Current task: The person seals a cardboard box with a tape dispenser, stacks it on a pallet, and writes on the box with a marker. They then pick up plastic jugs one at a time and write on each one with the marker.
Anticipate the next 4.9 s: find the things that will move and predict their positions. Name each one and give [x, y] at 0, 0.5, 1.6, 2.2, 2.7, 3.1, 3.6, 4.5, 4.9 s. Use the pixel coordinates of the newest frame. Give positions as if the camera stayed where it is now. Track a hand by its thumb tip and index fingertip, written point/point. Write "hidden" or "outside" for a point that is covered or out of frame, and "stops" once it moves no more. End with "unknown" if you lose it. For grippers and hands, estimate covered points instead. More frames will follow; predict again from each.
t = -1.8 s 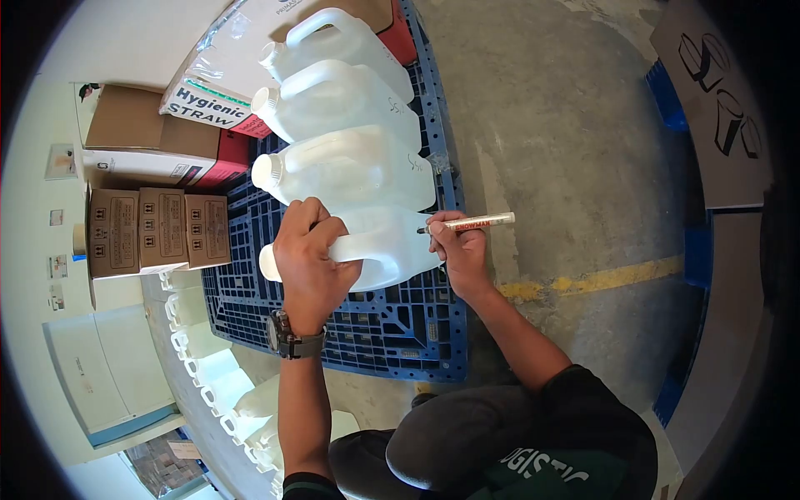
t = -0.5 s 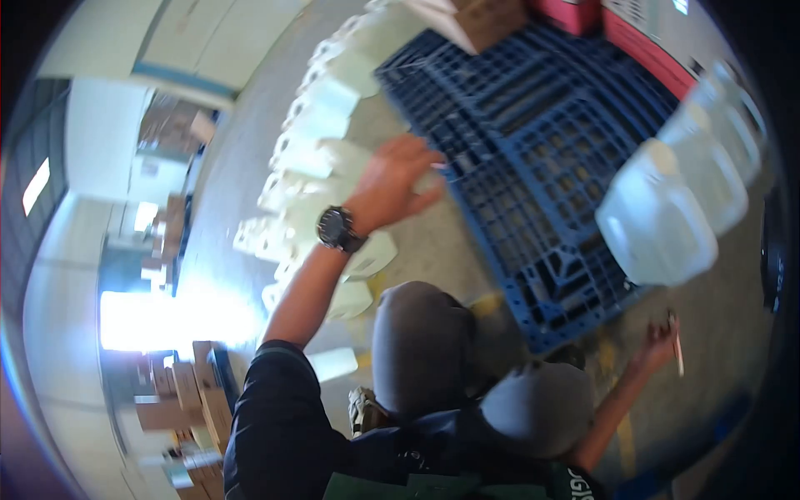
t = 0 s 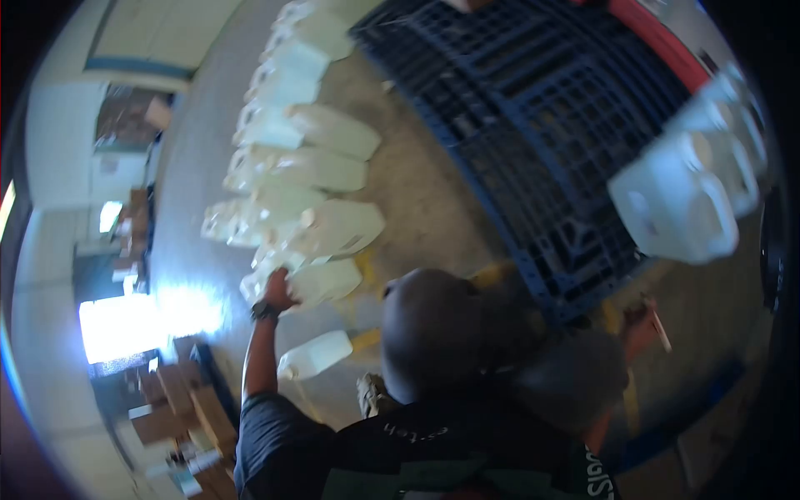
white marker pen: [659, 327] [653, 323] [650, 321] [632, 318] [628, 316] [632, 310] [690, 352] [645, 312] [644, 407]
translucent white plastic jug: [320, 282] [344, 284] [676, 259] [657, 250] [640, 239] [624, 216] stops
translucent white plastic jug: [316, 355] [316, 355] [316, 355] [316, 355] [316, 355] [316, 355] [316, 355] [315, 354] [360, 297]
left hand: [298, 306]/[288, 275] [314, 287]/[304, 284] [684, 228]/[679, 226] [684, 228]/[680, 230] [683, 228]/[679, 226] [651, 226]/[651, 242] [577, 233]/[598, 277] [292, 368]/[290, 364] [327, 325]/[327, 321]
right hand: [651, 303]/[644, 301] [642, 305]/[638, 300] [649, 302]/[649, 295] [631, 292]/[632, 291] [629, 290]/[628, 290] [634, 287]/[632, 286] [694, 320]/[691, 311] [642, 240]/[636, 206] [661, 365]/[679, 324]

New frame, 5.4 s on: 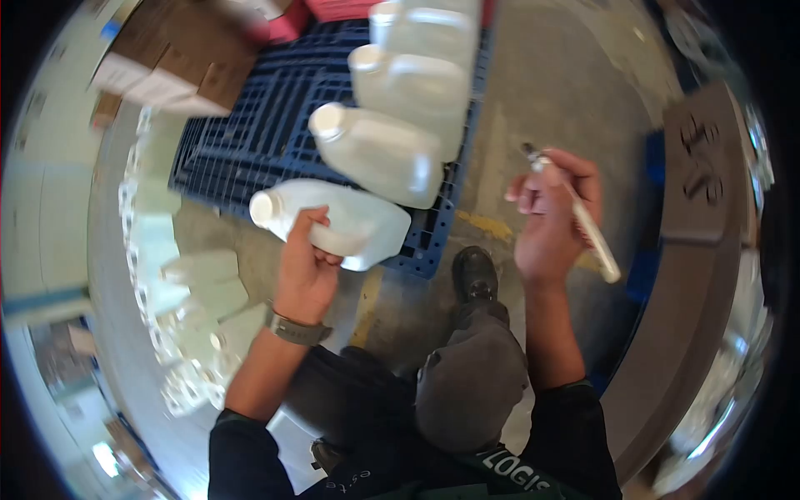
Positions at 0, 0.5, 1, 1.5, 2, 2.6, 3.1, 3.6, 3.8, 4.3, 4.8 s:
white marker pen: [575, 212] [498, 274] [464, 241] [464, 245] [463, 245] [147, 303] [252, 293] [255, 292] [258, 291] [261, 288] [216, 279]
translucent white plastic jug: [338, 224] [368, 229] stops
translucent white plastic jug: [244, 330] hidden hidden hidden hidden [235, 339] [245, 338] [241, 337] [240, 337] [240, 339] [202, 310]
left hand: [322, 217]/[319, 228] [375, 260]/[382, 273] [385, 175]/[373, 177] [380, 171]/[366, 180] [372, 177]/[359, 181] [222, 363]/[210, 358] [226, 346]/[221, 355] [224, 345]/[220, 352] [223, 345]/[220, 351] [226, 353]/[224, 356] [184, 318]/[187, 316]
right hand: [555, 172]/[552, 157] [475, 251]/[472, 250] [442, 233]/[435, 237] [440, 236]/[436, 238] [445, 236]/[441, 234] [150, 246]/[142, 260] [243, 305]/[250, 309] [247, 304]/[254, 308] [250, 304]/[256, 307] [251, 301]/[257, 304] [188, 288]/[192, 289]

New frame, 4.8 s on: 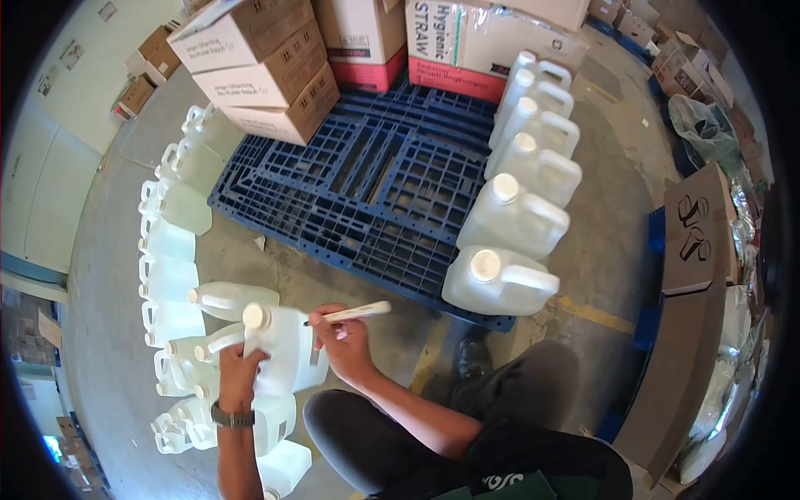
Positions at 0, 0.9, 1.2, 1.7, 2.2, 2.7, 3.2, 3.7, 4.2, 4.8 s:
white marker pen: [351, 314] [680, 271] [674, 240] [671, 227] [494, 271] [323, 298] [301, 319] [305, 323] [309, 323] [288, 304]
translucent white plastic jug: [285, 349] [508, 72] [494, 73] [481, 72] [477, 75] [472, 78] [466, 82] stops
translucent white plastic jug: [225, 343] [225, 343] [225, 343] [225, 343] [225, 343] [242, 345] [259, 344] stops
left hand: [265, 355]/[266, 354] [491, 55]/[489, 62] [465, 87]/[465, 123] [481, 103]/[481, 107] [322, 264]/[315, 260] [234, 355]/[227, 348] [250, 346]/[244, 347] stops
right hand: [308, 320]/[307, 322] [666, 259]/[660, 253] [665, 235]/[656, 223] [667, 235]/[657, 217] [620, 257]/[603, 236] [295, 302]/[295, 298] [285, 322]/[286, 325] [285, 329]/[286, 331] [290, 328]/[291, 330] [271, 296]/[269, 298]

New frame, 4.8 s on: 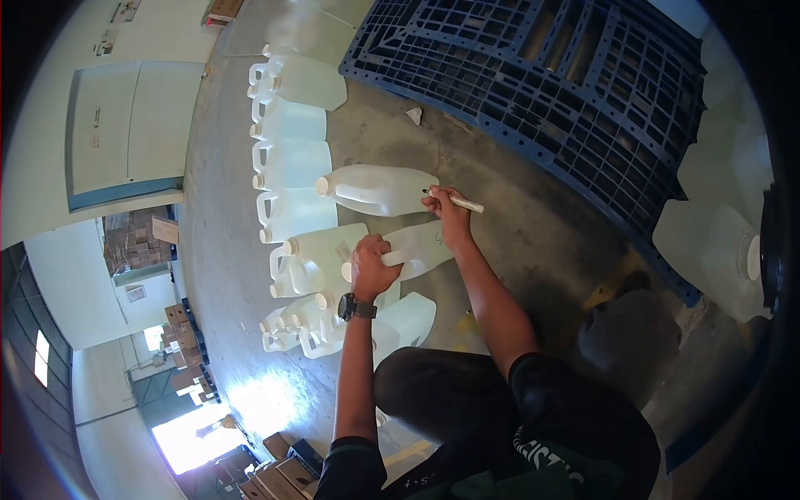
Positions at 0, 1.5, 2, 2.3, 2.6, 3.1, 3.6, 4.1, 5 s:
white marker pen: [456, 201] [451, 198] [419, 231] [373, 284] [388, 266] hidden hidden [346, 180] hidden
translucent white plastic jug: [410, 251] [410, 250] [401, 257] [403, 262] [417, 269] [645, 22] hidden hidden hidden
translucent white plastic jug: [379, 190] [379, 190] [379, 190] [379, 190] [379, 190] [379, 190] [379, 190] [379, 190] [653, 53]
left hand: [400, 256]/[387, 259] [400, 253]/[386, 257] [393, 264]/[377, 249] [273, 278]/[269, 284] [245, 293]/[268, 299] [254, 249]/[283, 265] [257, 258]/[280, 254] [242, 282]/[275, 273] [248, 262]/[285, 249]
right hand: [434, 189]/[431, 190] [430, 190]/[427, 189] [394, 219]/[393, 215] [381, 287]/[356, 271] [383, 275]/[375, 259] unknown

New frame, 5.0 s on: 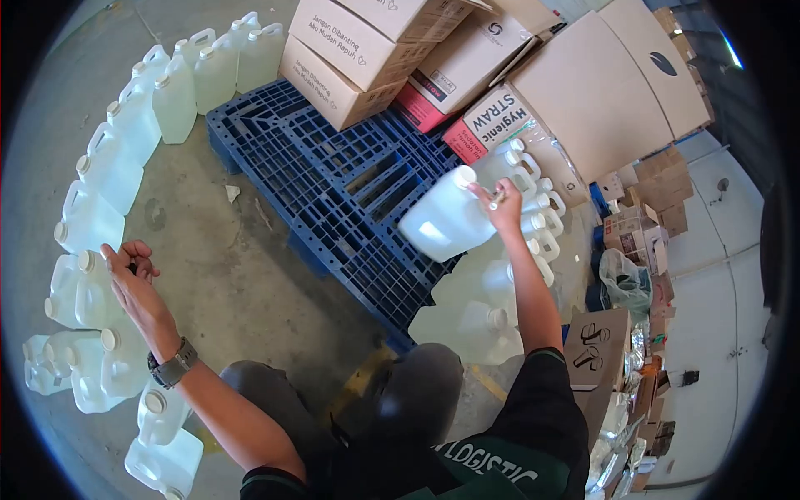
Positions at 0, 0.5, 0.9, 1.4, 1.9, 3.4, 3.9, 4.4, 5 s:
white marker pen: [498, 197] [465, 162] [429, 127] [185, 336] [190, 345] [285, 337] hidden hidden hidden
translucent white plastic jug: [448, 216] [480, 209] [473, 204] stops
translucent white plastic jug: [162, 410] [162, 410] [171, 394] [170, 394] [173, 394] [214, 355] [450, 231] [486, 232] [463, 223]
left hand: [106, 245]/[145, 253] [145, 321]/[138, 345] [176, 400]/[150, 408] [171, 397]/[143, 400] [174, 400]/[146, 402] [194, 367]/[188, 366] [460, 219]/[448, 218] [508, 204]/[500, 206] [446, 256]/[437, 193]
right hand: [473, 188]/[496, 197] [505, 185]/[511, 178] [413, 115]/[403, 102] [173, 347]/[174, 352] [178, 357]/[180, 361] [276, 333]/[278, 330] [250, 370]/[251, 358] [256, 368]/[257, 356] [290, 353]/[285, 342]

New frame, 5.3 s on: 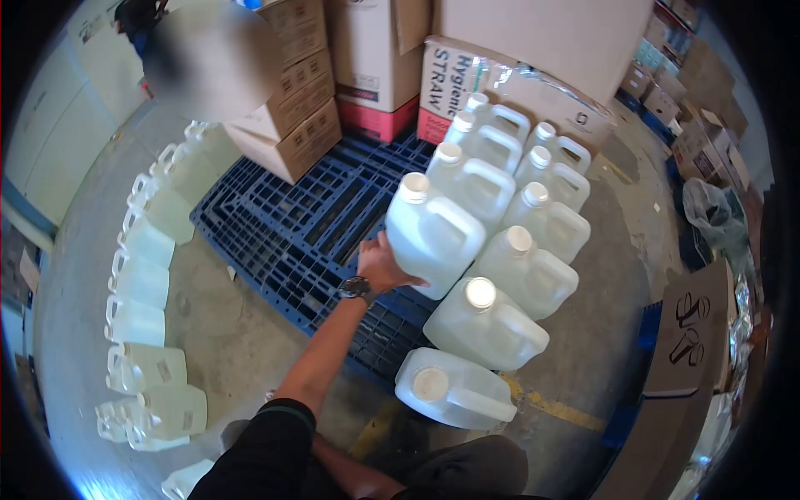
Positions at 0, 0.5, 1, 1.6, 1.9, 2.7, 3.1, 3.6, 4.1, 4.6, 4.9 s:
white marker pen: hidden [258, 401] [267, 385] [243, 383] [239, 388] [246, 385] [290, 387] [254, 417] [248, 418] [273, 401] [270, 400]
translucent white plastic jug: [171, 411] [171, 411] [176, 412] [217, 417] [215, 419] [218, 417] [219, 414] [297, 305] [385, 270] [395, 289] [395, 289]
left hand: [422, 287]/[391, 234] [270, 356]/[264, 353] [167, 416]/[154, 422] [202, 434]/[185, 423] [203, 434]/[186, 423] [203, 432]/[184, 426] [208, 407]/[199, 414] [253, 282]/[298, 294] [399, 261]/[414, 265] outside/[173, 498] [174, 496]/[173, 491]
right hand: [277, 413]/[276, 403] [248, 402]/[248, 396] [253, 388]/[255, 386] [230, 389]/[232, 393] [226, 394]/[227, 397] [233, 391]/[234, 393] [274, 386]/[278, 384] [247, 417]/[252, 409] [247, 436]/[252, 428] [259, 399]/[262, 395] [255, 398]/[258, 394]

